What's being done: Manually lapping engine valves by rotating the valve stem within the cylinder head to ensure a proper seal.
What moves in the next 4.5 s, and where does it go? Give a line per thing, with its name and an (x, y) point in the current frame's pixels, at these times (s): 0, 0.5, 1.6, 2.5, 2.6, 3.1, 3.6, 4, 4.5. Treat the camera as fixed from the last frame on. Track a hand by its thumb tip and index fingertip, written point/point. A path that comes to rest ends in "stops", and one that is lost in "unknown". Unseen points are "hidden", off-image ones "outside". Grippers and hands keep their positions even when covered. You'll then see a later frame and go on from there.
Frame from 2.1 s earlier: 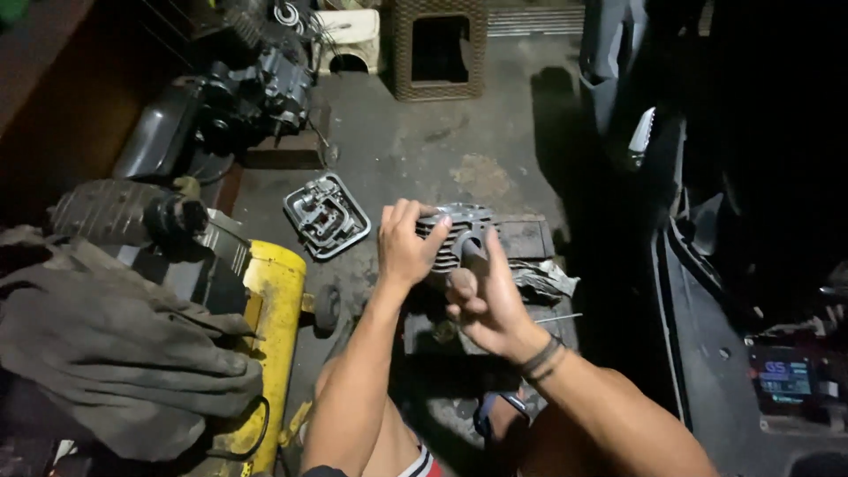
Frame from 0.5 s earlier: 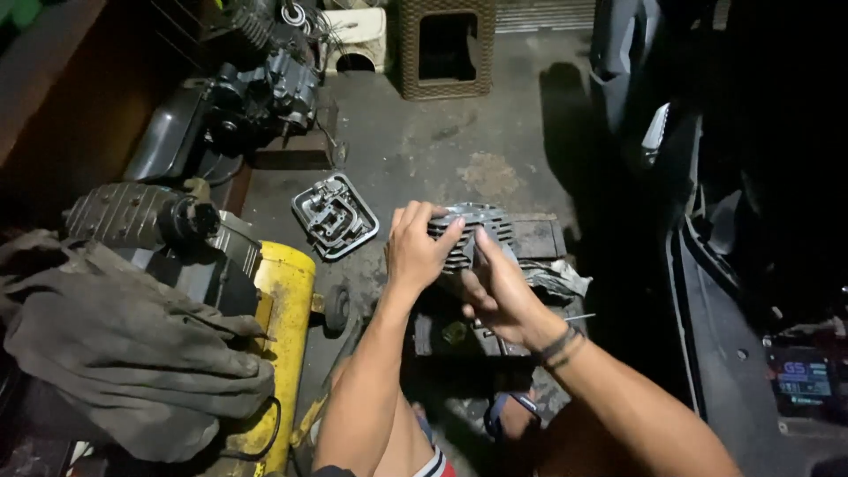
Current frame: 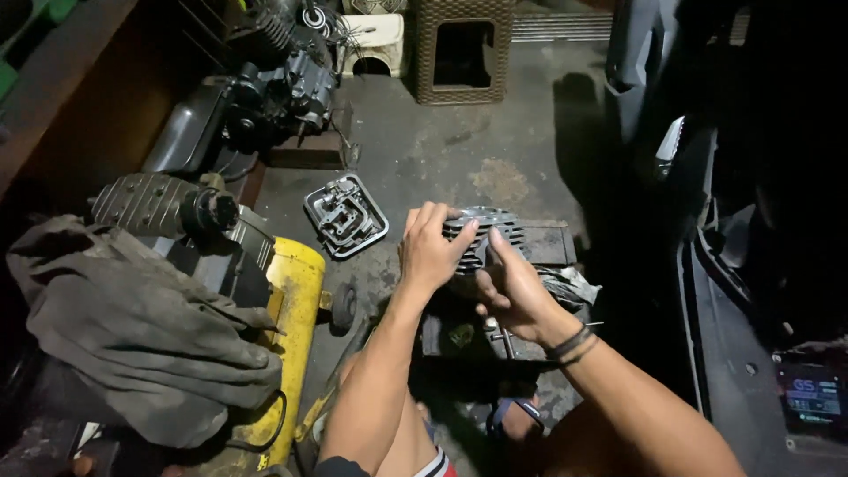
right hand: (501, 222)/(478, 261) (492, 228)/(472, 244) (493, 239)/(488, 258) (505, 222)/(482, 272) (512, 226)/(488, 251) (498, 231)/(476, 241) (484, 249)/(475, 257) (484, 259)/(483, 267) (480, 265)/(489, 251)

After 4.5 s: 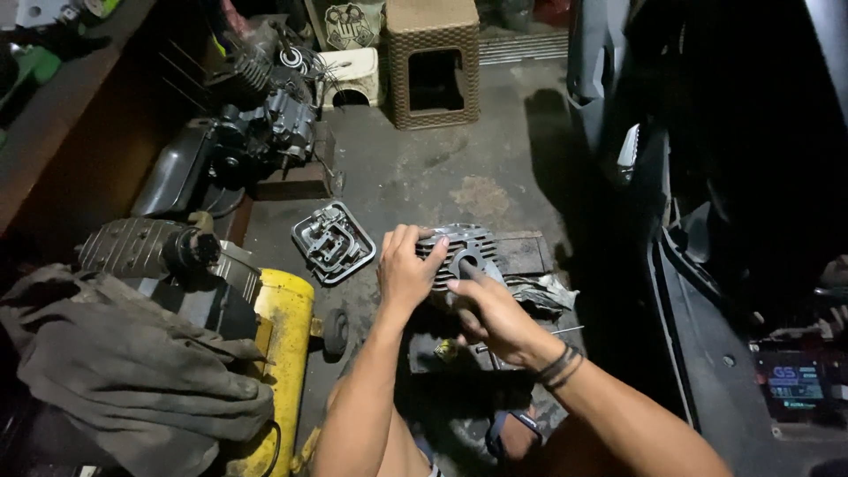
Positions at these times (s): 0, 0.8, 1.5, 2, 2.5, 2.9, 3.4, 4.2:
right hand: (450, 280)/(462, 265) (465, 303)/(498, 297) (463, 315)/(489, 275) (464, 325)/(492, 282) (473, 297)/(494, 280) (466, 299)/(498, 283) (459, 298)/(498, 273) (451, 299)/(491, 280)

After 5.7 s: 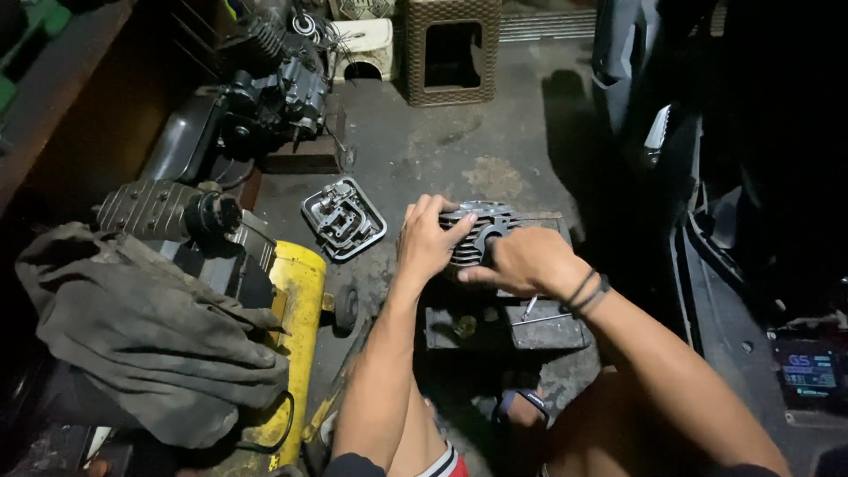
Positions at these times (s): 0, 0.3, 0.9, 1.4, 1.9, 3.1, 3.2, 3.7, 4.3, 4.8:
right hand: (463, 273)/(501, 257) (461, 275)/(497, 257) (467, 263)/(497, 250) (489, 261)/(513, 268) (482, 270)/(505, 256) (471, 274)/(517, 267) (473, 272)/(500, 254) (465, 272)/(500, 258) (462, 270)/(499, 257) (467, 268)/(507, 258)

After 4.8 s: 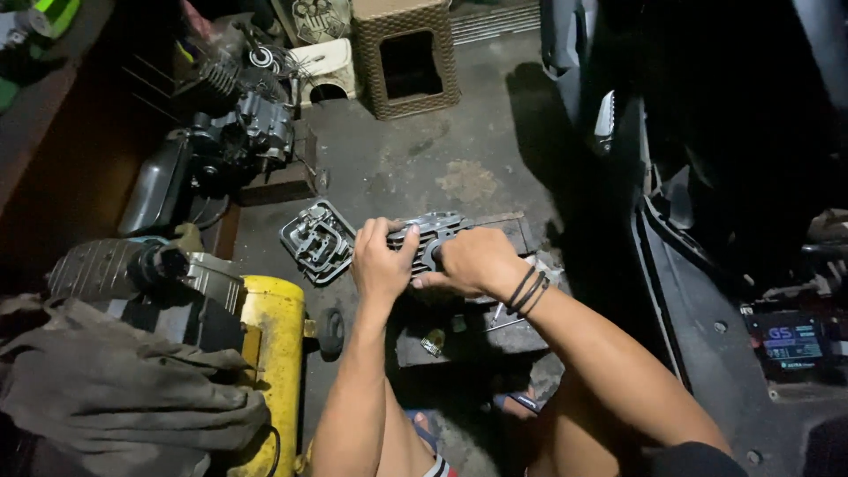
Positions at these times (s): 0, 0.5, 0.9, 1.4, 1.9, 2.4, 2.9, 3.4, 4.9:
finned metal cylinder head: (427, 245) (429, 246) (429, 248) (432, 247) (428, 247) (426, 250) (422, 254) (422, 252) (406, 254)
left hand: (419, 232)/(399, 233) (419, 230)/(401, 233) (419, 231)/(403, 234) (425, 233)/(407, 234) (427, 233)/(407, 232) (423, 235)/(402, 232) (422, 238)/(402, 235) (420, 236)/(401, 233) (514, 334)/(523, 309)
right hand: (417, 283)/(463, 266) (426, 294)/(471, 283) (435, 233)/(430, 265) (476, 221)/(441, 260) (462, 223)/(445, 262) (469, 293)/(494, 296) (463, 263)/(473, 268) (460, 262)/(470, 270) (485, 252)/(492, 227)

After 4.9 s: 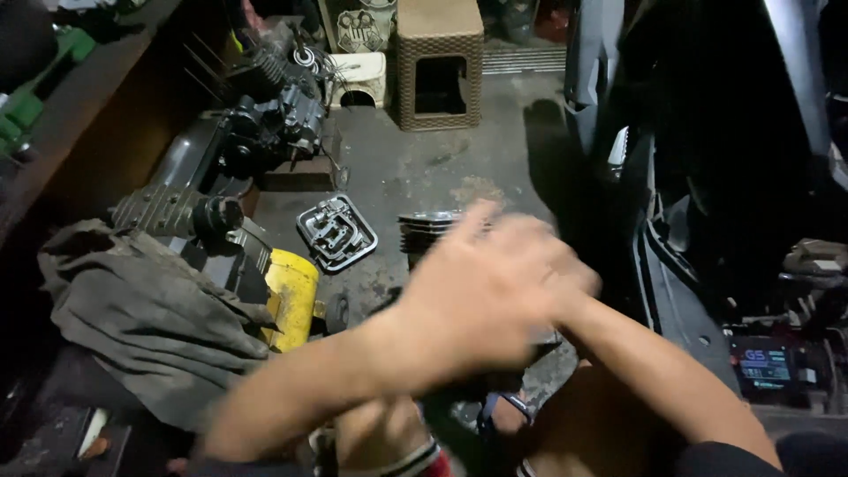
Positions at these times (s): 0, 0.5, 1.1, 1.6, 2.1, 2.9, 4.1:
finned metal cylinder head: (427, 233) (427, 233) (427, 233) (446, 239) (446, 243) (449, 238) (452, 235)
right hand: (513, 241)/(521, 220) (487, 254)/(489, 262) (468, 251)/(478, 253) (472, 248)/(485, 253) (481, 255)/(489, 265) (449, 279)/(487, 274) (465, 227)/(469, 253)

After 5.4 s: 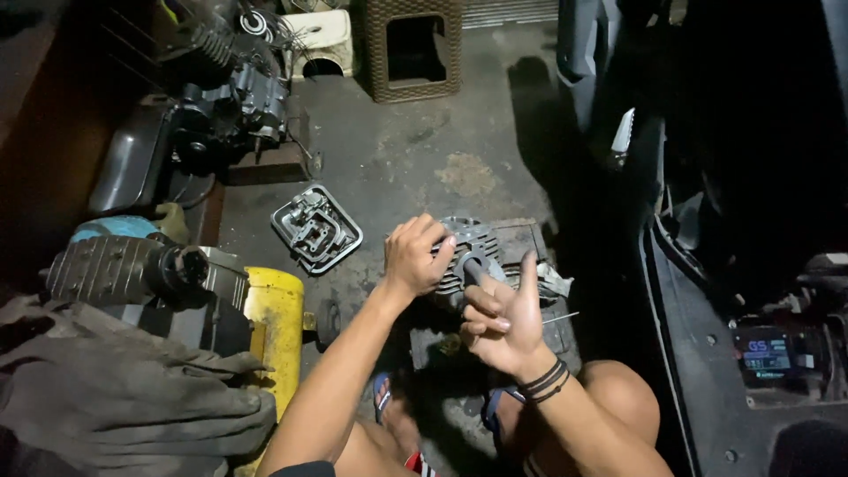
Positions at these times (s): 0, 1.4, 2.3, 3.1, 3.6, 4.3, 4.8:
right hand: (533, 250)/(472, 266) (521, 234)/(491, 271) (506, 228)/(490, 264) (513, 233)/(501, 273) (519, 242)/(505, 286) (514, 244)/(499, 283) (506, 243)/(496, 280)

